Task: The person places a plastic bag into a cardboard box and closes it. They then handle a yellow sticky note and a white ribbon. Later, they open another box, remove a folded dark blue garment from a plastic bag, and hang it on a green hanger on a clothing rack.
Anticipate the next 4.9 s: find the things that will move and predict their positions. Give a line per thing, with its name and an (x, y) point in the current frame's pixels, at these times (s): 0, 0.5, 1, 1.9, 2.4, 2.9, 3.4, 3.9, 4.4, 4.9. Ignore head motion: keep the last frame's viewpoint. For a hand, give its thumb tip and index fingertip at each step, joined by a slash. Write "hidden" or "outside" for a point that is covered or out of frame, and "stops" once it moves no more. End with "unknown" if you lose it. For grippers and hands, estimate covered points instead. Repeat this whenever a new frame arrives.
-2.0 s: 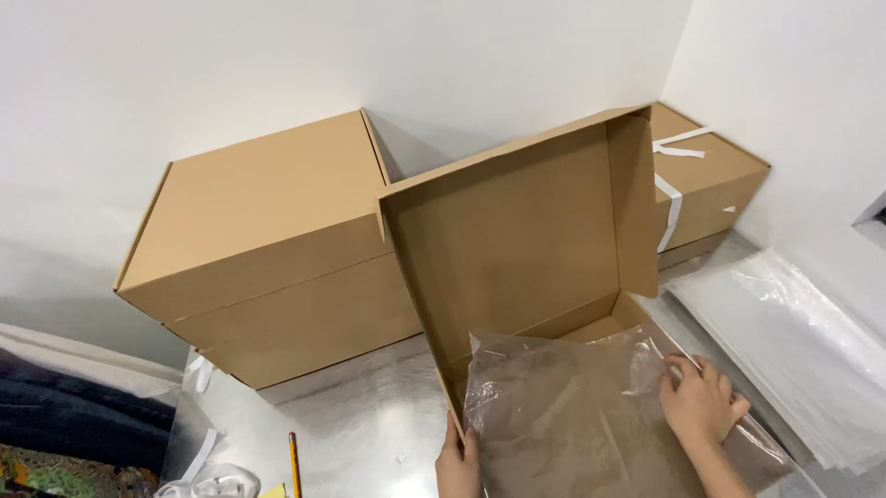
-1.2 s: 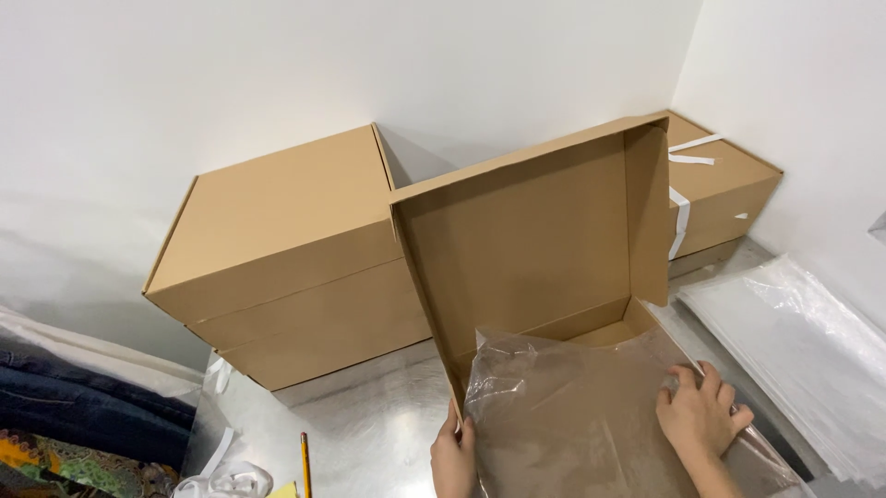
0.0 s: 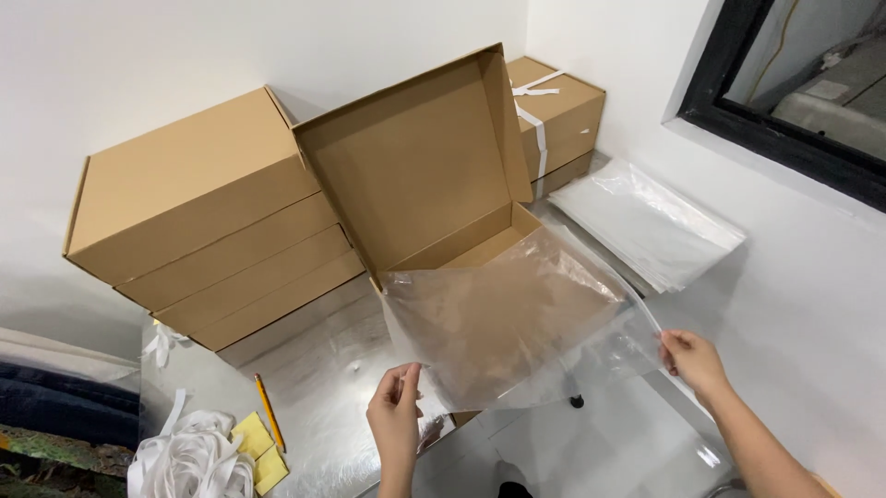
clear plastic zip bag: (515, 329) (460, 377) (460, 371) (468, 365) (491, 372) (505, 380) (541, 381) (514, 391) (490, 414) (472, 419)
left hand: (415, 370)/(423, 375) (328, 477)/(341, 480) (449, 475)/(468, 468) (577, 444)/(587, 478) (595, 474)/outside outside (512, 474)/(511, 464) outside outside outside
right hand: (664, 331)/(652, 338) (601, 365)/(593, 368) (563, 401)/(542, 412) (581, 443)/(611, 467) (580, 402)/(604, 423) (593, 297)/(602, 313) (628, 295)/(629, 305) (543, 318)/(532, 304) (540, 336)/(528, 338) (506, 275)/(512, 290)

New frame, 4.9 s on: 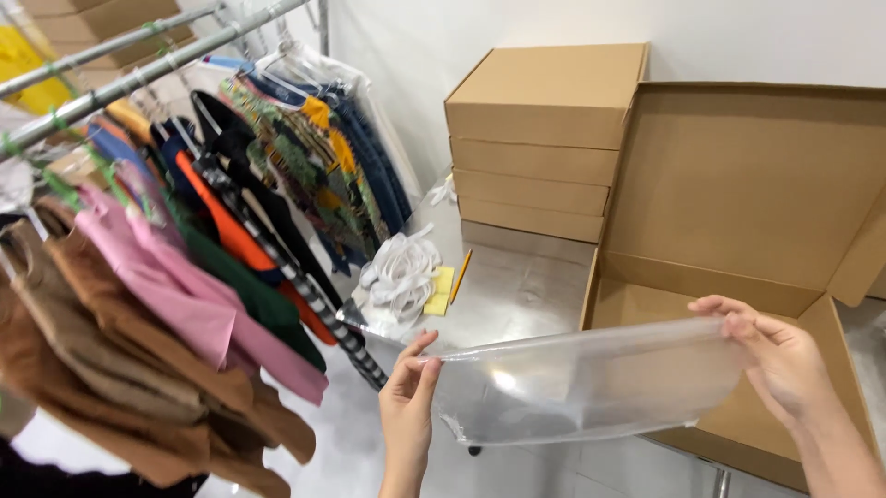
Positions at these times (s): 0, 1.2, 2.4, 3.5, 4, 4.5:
clear plastic zip bag: (581, 380) (589, 369) (588, 380) (564, 380) (565, 371) (601, 396)
left hand: (436, 361)/(434, 381) (487, 335)/(496, 339) (485, 349)/(494, 351) (526, 377)/(535, 378) (534, 384)/(529, 386) (500, 355)/(508, 355)
right hand: (726, 322)/(720, 339) (718, 360)/(705, 343) (680, 483)/(662, 482) (595, 471)/(594, 479) (556, 445)/(562, 440) (644, 487)/(616, 491)

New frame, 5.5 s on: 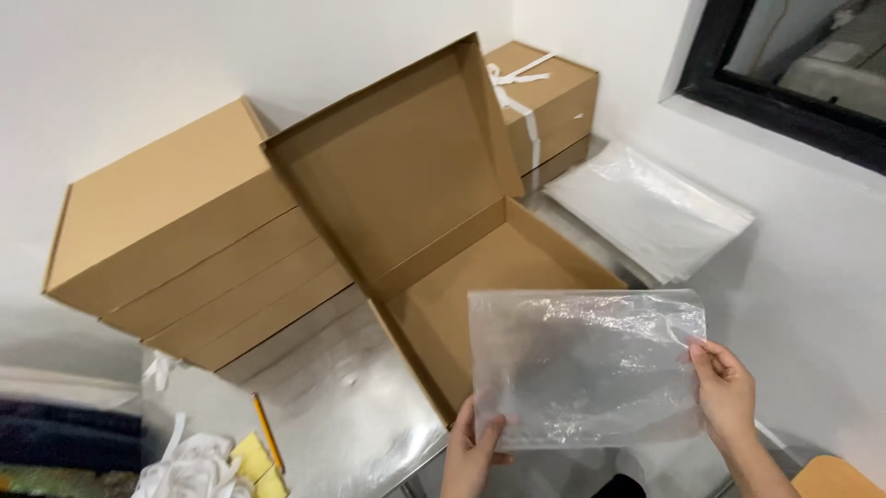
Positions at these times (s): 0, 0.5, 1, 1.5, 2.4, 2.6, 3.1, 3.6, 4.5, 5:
clear plastic zip bag: (586, 368) (664, 212) (646, 218) (653, 202) (645, 207) (647, 205) (645, 194) (649, 206) (644, 198) (651, 192)
left hand: (500, 417)/(493, 392) (571, 214)/(570, 219) (590, 228)/(596, 230) (595, 235)/(600, 237) (637, 254)/(606, 219) (640, 250)/(607, 217) (654, 224)/(623, 191) (653, 232)/(616, 205) (641, 216)/(626, 195) (624, 189)/(612, 160)
right hand: (694, 348)/(692, 339) (748, 253)/(746, 254) (704, 250)/(724, 248) (640, 176)/(634, 162) (614, 175)/(609, 160) (606, 172)/(607, 156) (622, 185)/(618, 165) (660, 220)/(666, 186) (660, 212)/(668, 178) (654, 218)/(669, 173)

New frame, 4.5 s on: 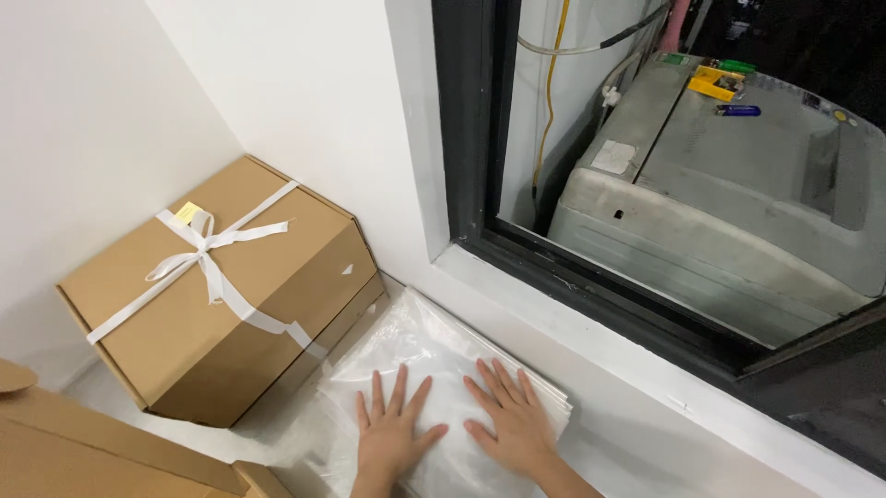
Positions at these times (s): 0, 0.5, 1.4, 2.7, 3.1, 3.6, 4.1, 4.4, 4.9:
clear plastic zip bag: (443, 408) (449, 397) (451, 386) (458, 416) stops
brown cardboard box with hinged lid: (90, 463) (90, 463) (90, 463) (90, 463) (90, 463) outside outside outside outside
left hand: (446, 426)/(427, 379) (422, 374)/(398, 340) (458, 362)/(442, 317) (450, 401)/(423, 375) (412, 455)/(379, 434) unknown
right hand: (466, 422)/(465, 377) (462, 428)/(464, 372) (461, 432)/(466, 369) (471, 417)/(465, 377) (463, 423)/(466, 374) (400, 408)/(407, 381) outside/(150, 460) outside/(165, 493) outside

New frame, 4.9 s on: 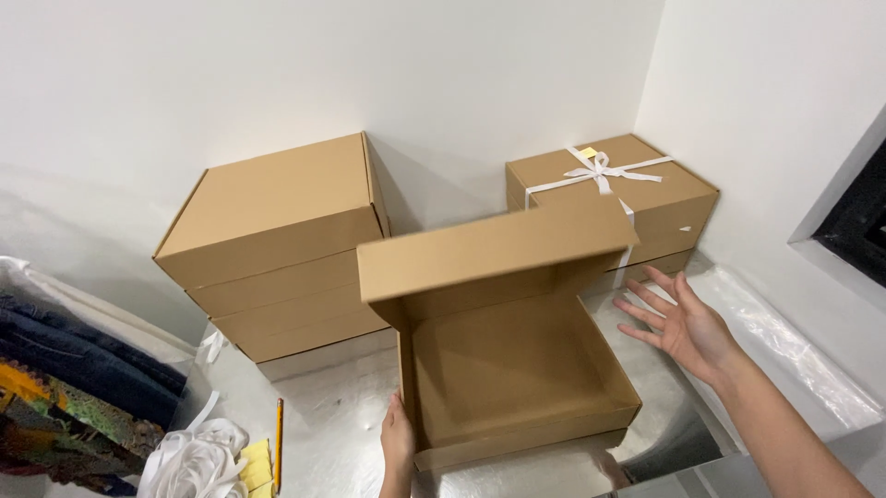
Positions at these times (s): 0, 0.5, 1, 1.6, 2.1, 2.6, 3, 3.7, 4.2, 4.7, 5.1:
brown cardboard box with hinged lid: (505, 339) (516, 375) (510, 378) (519, 407) (516, 374) (495, 319) (494, 312) (493, 317) (496, 326) (503, 347) (531, 452)
left hand: (391, 395)/(400, 389) (367, 418)/(385, 413) (437, 422)/(423, 399) (418, 461)/(409, 453) (318, 421)/(350, 394) (366, 353)/(343, 331) (366, 346)/(341, 327) (321, 339)/(299, 300) (327, 323)/(353, 293) (293, 384)/(322, 344) (377, 429)/(399, 431)
right hand: (678, 271)/(643, 268) (683, 415)/(659, 404) (617, 385)/(624, 364) (643, 435)/(643, 433) (732, 377)/(665, 342) (624, 314)/(634, 296) (622, 308)/(630, 291) (648, 300)/(679, 251) (665, 269)/(635, 259) (702, 314)/(669, 290) (664, 407)/(635, 405)

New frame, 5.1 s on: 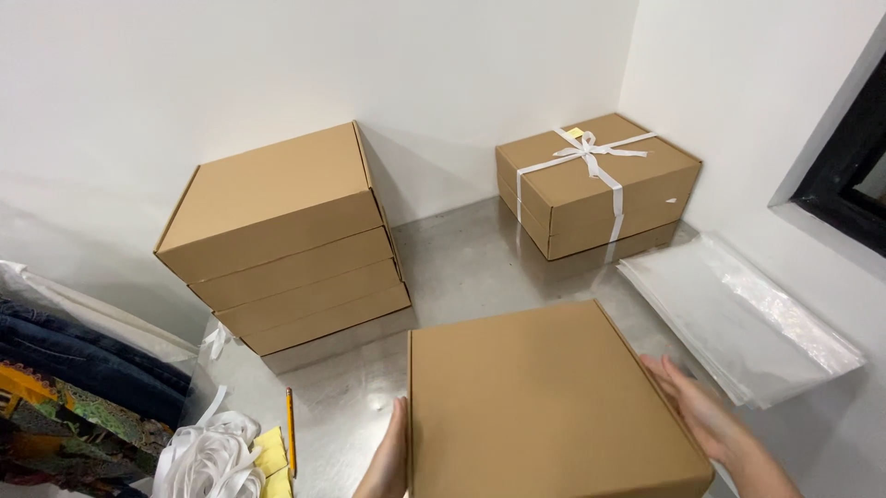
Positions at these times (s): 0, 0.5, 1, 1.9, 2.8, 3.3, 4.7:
brown cardboard box with hinged lid: (543, 408) (540, 410) (558, 312) (251, 175) (270, 158) (259, 159) (259, 159)
left hand: (394, 397)/(413, 401) (404, 439)/(418, 429) (397, 363)/(403, 340) (105, 231)/(49, 214) (253, 263)/(219, 230) (328, 354)/(314, 324) (603, 241)/(596, 242)
right hand: (664, 357)/(636, 361) (669, 408)/(647, 408) (697, 329)/(682, 320) (334, 174)/(355, 127) (362, 202)/(387, 152) (448, 260)/(445, 229) (680, 216)/(666, 220)

